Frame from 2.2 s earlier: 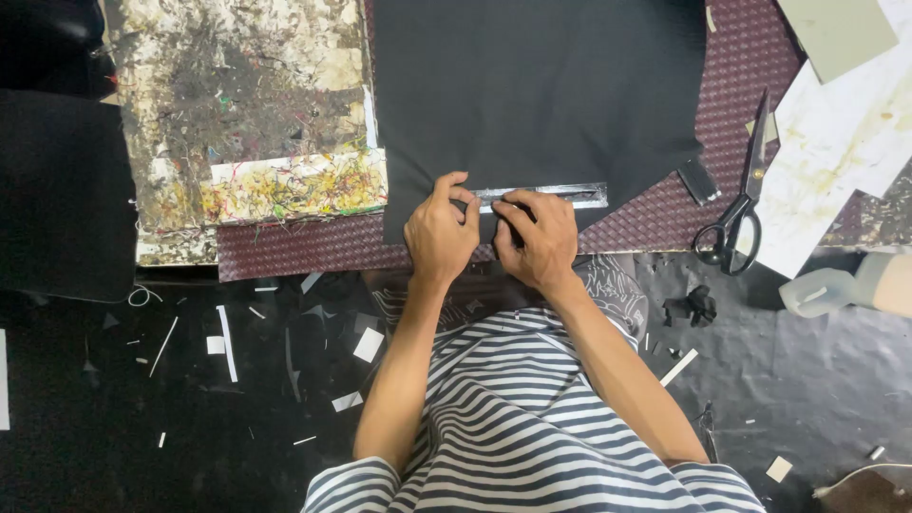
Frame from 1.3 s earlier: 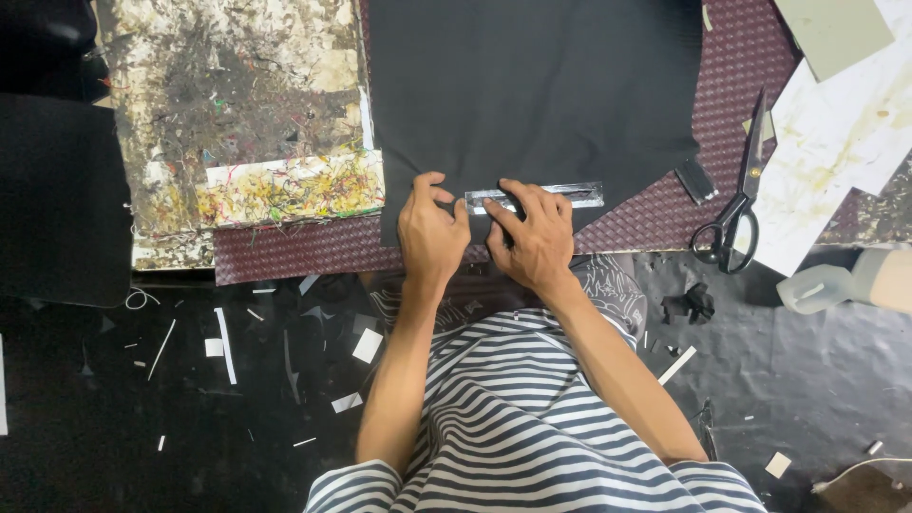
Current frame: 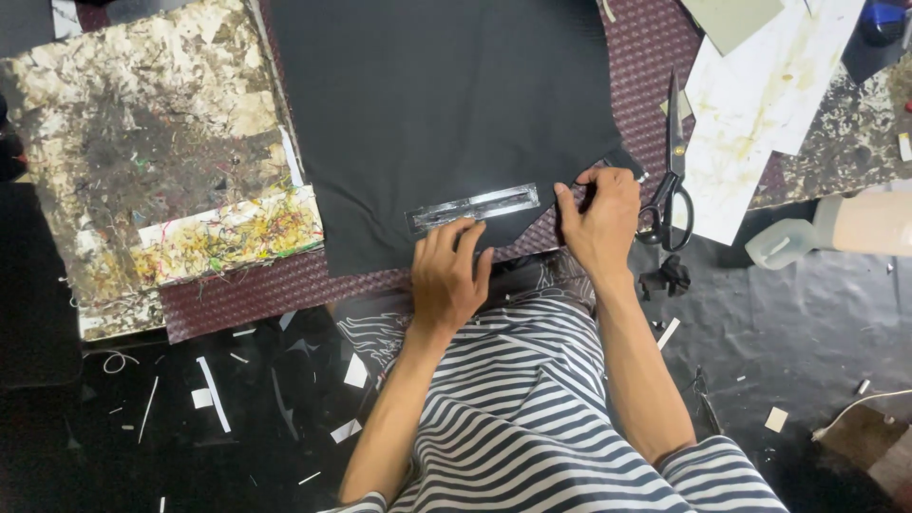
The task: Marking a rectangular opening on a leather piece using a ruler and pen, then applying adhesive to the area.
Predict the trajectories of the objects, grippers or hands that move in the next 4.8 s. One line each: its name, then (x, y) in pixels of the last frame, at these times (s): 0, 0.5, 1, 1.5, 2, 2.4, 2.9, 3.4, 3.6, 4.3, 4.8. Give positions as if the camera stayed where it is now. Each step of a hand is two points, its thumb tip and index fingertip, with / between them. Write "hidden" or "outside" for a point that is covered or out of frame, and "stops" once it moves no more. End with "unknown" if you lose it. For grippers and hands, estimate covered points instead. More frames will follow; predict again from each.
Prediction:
left hand: (491, 248)/(483, 227) (519, 241)/(499, 213) (519, 211)/(518, 207) (520, 218)/(529, 201) (502, 219)/(524, 204) (496, 224)/(525, 203) (498, 223)/(523, 204) (499, 221)/(524, 200) (501, 223)/(525, 197) (500, 218)/(527, 189) (513, 220)/(533, 190)
right hand: (560, 189)/(583, 185) (543, 199)/(572, 174) (539, 197)/(557, 174) (550, 198)/(561, 183) (531, 206)/(535, 197) (533, 202)/(537, 197) (534, 198)/(541, 202) (534, 195)/(543, 201) (535, 195)/(544, 201) (588, 189)/(600, 169) (575, 196)/(589, 175)

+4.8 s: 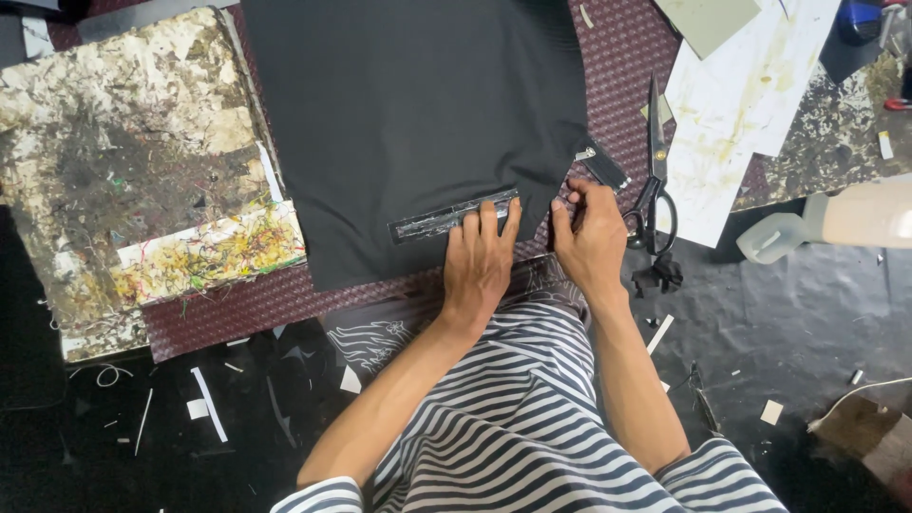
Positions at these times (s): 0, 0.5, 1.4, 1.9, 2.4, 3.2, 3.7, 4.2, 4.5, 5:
black leather piece with slit opening: (425, 128) (435, 138) (440, 149) (441, 148) (442, 143) (440, 153) stops
left hand: (497, 229)/(515, 199) (492, 313)/(496, 289) (367, 275)/(317, 254) (408, 262)/(396, 269) (425, 243)/(374, 230) (388, 266)/(386, 256) (401, 258)/(400, 247) (398, 255)/(402, 251) stops
right hand: (557, 204)/(571, 183) (563, 167)/(562, 176) (593, 187)/(656, 160) (485, 232)/(488, 210) (462, 243)/(460, 224) (429, 252)/(418, 228) (421, 250)/(411, 235) (419, 252)/(411, 240) (418, 251)/(409, 238) (427, 251)/(408, 240)

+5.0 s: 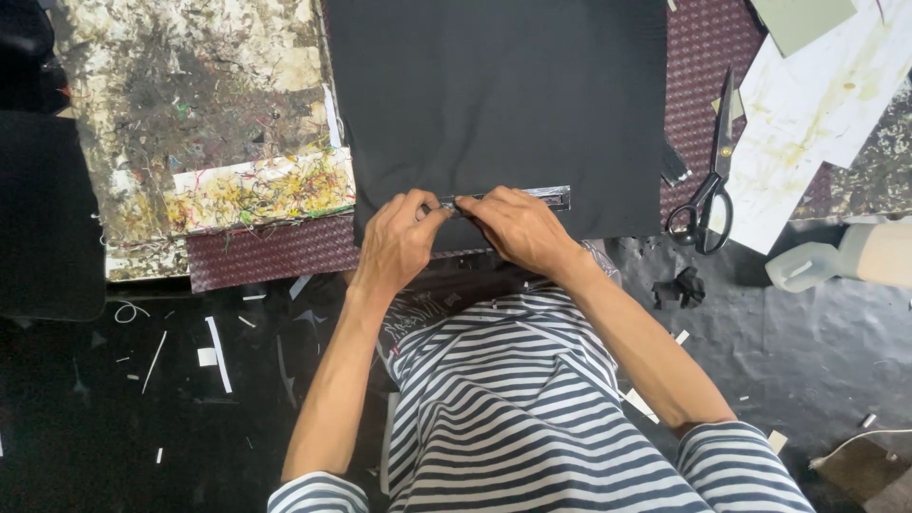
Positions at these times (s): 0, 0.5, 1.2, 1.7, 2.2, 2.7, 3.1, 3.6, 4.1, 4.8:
left hand: (439, 214)/(445, 218) (439, 217)/(440, 219) (448, 216)/(459, 219) (468, 219)/(471, 218) (484, 219)/(486, 215) (484, 218)/(491, 218) (505, 219)/(506, 211) (512, 212)/(507, 214) (513, 210)/(510, 214) (543, 210)/(538, 211)
right hand: (476, 216)/(459, 202) (475, 216)/(465, 213) (483, 216)/(480, 222) (505, 218)/(504, 212) (514, 212)/(511, 206) (517, 216)/(501, 203) (540, 210)/(523, 185) (540, 208)/(523, 180) (543, 206)/(532, 184) (568, 210)/(568, 199)

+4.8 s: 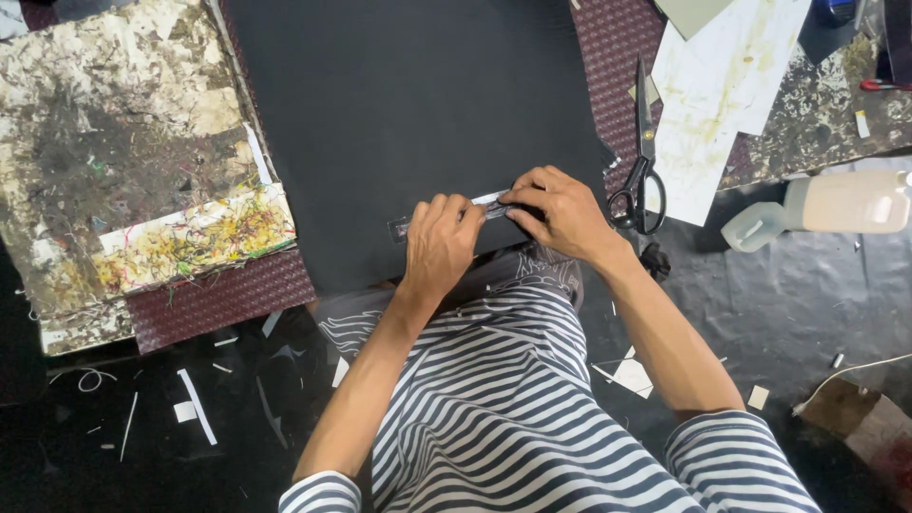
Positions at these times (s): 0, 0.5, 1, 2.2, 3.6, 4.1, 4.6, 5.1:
left hand: (483, 215)/(479, 216) (480, 209)/(478, 217) (477, 208)/(478, 218) (481, 217)/(481, 217) (468, 224)/(468, 224) (460, 228)/(467, 228) (441, 229)/(453, 227) (445, 231)/(455, 230)
right hand: (507, 211)/(505, 200) (507, 210)/(512, 207) (513, 215)/(515, 209) (525, 215)/(514, 210) (517, 224)/(509, 222) (510, 219)/(498, 224) (496, 227)/(485, 223) (486, 229)/(477, 230)

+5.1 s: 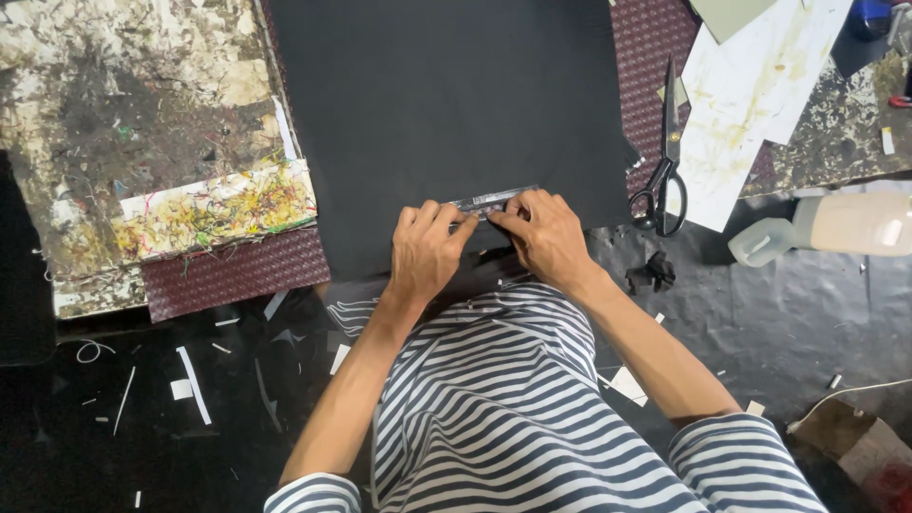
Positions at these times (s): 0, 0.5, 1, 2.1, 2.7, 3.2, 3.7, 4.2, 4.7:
black leather piece with slit opening: (456, 124) (456, 124) (455, 125) (450, 124) (450, 124) (450, 124) (450, 124) (459, 129) (434, 151)
left hand: (466, 219)/(475, 219) (446, 223)/(450, 219) (433, 228)/(454, 222) (416, 255)/(434, 227) (471, 250)/(462, 218) (474, 261)/(448, 226) (466, 267)/(435, 233) (456, 296)/(460, 285) (440, 264)/(438, 249)
right hand: (506, 220)/(497, 220) (496, 222)/(487, 220) (489, 221)/(471, 216) (460, 257)/(446, 225) (488, 249)/(478, 220) (525, 238)/(522, 210) (526, 243)/(528, 209) (536, 241)/(532, 236) (511, 288)/(505, 288)

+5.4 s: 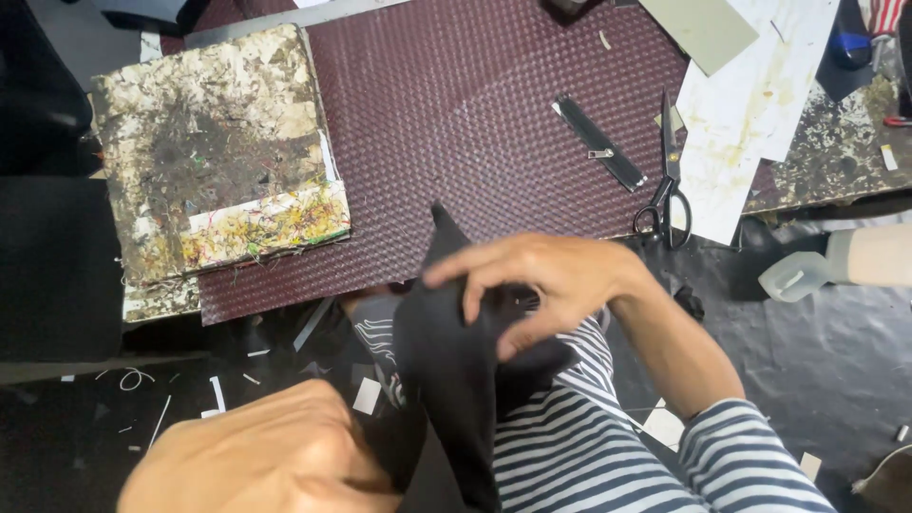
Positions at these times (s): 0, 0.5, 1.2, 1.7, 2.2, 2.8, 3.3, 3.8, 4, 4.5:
black leather piece with slit opening: (463, 356) (514, 271) (492, 264) (484, 233) (480, 237) (478, 241) stops
left hand: outside/(402, 480) (455, 297)/(463, 272) (387, 206)/(381, 190) (397, 194)/(396, 189) (425, 227)/(394, 170) (411, 211)/(407, 178) (423, 218)/(429, 211) (422, 218)/(429, 216) (419, 219)/(426, 218) (416, 213)/(431, 217)
right hand: (503, 357)/(476, 324) (687, 213)/(678, 202) (620, 181)/(634, 176) (460, 218)/(458, 197) (439, 215)/(441, 207) (445, 215)/(447, 211) (448, 219)/(451, 219) stops

